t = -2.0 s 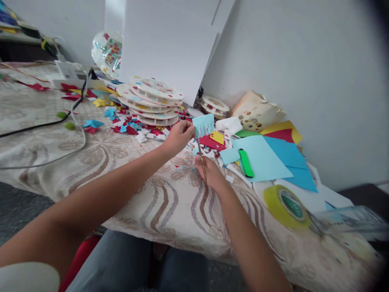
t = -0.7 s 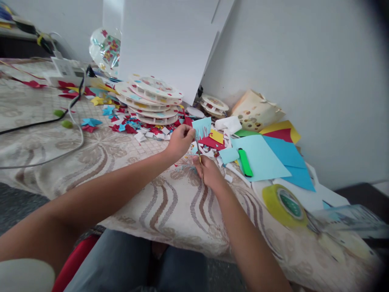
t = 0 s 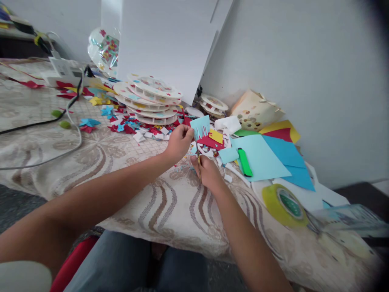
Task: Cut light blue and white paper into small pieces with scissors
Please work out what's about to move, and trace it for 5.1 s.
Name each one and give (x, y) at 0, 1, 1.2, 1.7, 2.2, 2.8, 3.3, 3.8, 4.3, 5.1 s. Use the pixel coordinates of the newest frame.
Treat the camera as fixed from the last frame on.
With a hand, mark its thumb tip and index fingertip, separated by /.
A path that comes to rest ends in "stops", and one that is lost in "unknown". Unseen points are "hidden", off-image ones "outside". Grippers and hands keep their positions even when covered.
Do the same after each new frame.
left hand: (192, 130)/(192, 133) (194, 132)/(193, 134) (194, 131)/(193, 135) (194, 130)/(193, 134) (192, 125)/(191, 124) (191, 123)/(189, 125) (186, 118)/(185, 120) (189, 121)/(187, 123) (195, 128)/(193, 129) (195, 128)/(193, 129)

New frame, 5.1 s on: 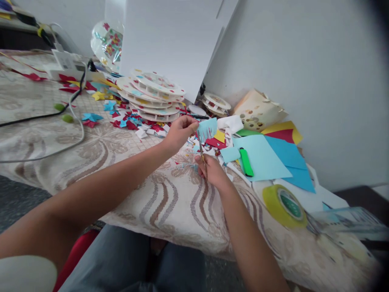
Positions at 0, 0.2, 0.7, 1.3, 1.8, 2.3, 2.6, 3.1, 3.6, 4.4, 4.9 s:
gold-handled scissors: (202, 152) (201, 152) (201, 152) (198, 153) (216, 145) (223, 145) (224, 146) (227, 147) (226, 146) (226, 146) (205, 150)
fringed light blue paper: (207, 129) (207, 129) (207, 130) (203, 123) (205, 120) (202, 149) (205, 151) (204, 152) (209, 150) (206, 151) (198, 113)
left hand: (198, 125)/(196, 127) (197, 126)/(196, 126) (198, 126)/(196, 127) (193, 119)/(192, 121) (194, 123)/(195, 117) (198, 143)/(206, 142) (196, 144)/(203, 141) (203, 144)/(198, 146) (203, 148)/(197, 149) (199, 146)/(195, 147) (188, 116)/(183, 120)
right hand: (195, 156)/(200, 168) (195, 156)/(199, 168) (194, 156)/(198, 168) (193, 157)/(201, 170) (206, 147)/(208, 158) (212, 149)/(214, 156) (210, 148)/(215, 157) (209, 149)/(215, 151) unknown

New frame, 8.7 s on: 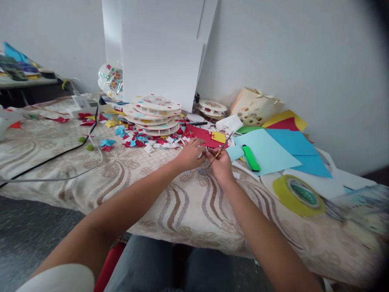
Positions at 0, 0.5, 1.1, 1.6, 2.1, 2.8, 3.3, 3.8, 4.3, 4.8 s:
fringed light blue paper: (207, 154) (210, 151) (208, 154) (207, 156) (205, 158) (202, 161) (202, 157) (201, 158) (207, 156) (208, 159)

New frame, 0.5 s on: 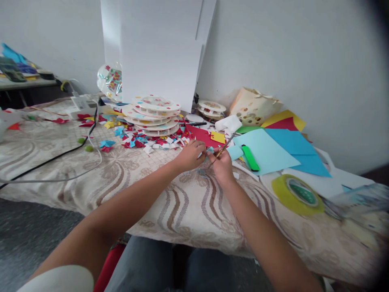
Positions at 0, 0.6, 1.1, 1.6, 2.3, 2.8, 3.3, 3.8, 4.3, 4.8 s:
fringed light blue paper: (209, 152) (207, 154) (206, 156) (205, 158) (201, 161) (202, 158) (201, 158) (207, 156) (207, 160) (203, 162)

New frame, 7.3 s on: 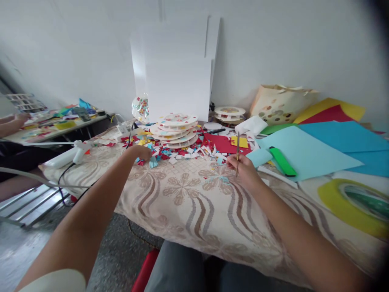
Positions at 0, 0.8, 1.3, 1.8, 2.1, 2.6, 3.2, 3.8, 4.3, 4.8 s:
gold-handled scissors: (238, 152) (238, 153) (243, 153) (239, 153) (238, 153) (237, 154) (236, 154) (234, 155) (225, 162) (227, 163)
right hand: (227, 157)/(229, 160) (229, 158)/(231, 159) (232, 155)/(234, 157) (230, 156)/(232, 159) (229, 158)/(230, 159) (229, 157)/(230, 159) (228, 158)/(229, 159) (227, 156)/(229, 163) (219, 161)/(222, 169) (220, 162)/(222, 168)

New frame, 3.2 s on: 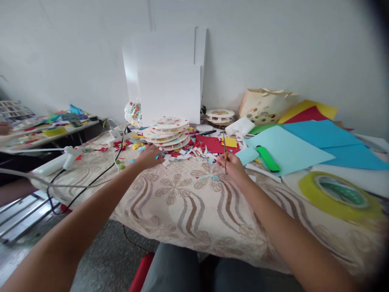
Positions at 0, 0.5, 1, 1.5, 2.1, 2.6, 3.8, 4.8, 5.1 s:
gold-handled scissors: (226, 153) (223, 154) (214, 161) (216, 162) (215, 162) (216, 163) (216, 159) (216, 160) (218, 157)
left hand: (163, 160)/(161, 158) (166, 154)/(166, 156) (202, 143)/(207, 142) (209, 150)/(209, 145) (210, 152)/(205, 150) (209, 152)/(204, 148) (210, 153)/(207, 146) (209, 151)/(203, 150) (206, 149)/(204, 145)
right hand: (218, 157)/(219, 158) (217, 155)/(219, 162) (209, 160)/(212, 168) (209, 161)/(212, 167) (209, 162)/(212, 169) (208, 164)/(213, 170) (212, 161)/(216, 171) (209, 164)/(218, 173) (212, 161)/(219, 170)

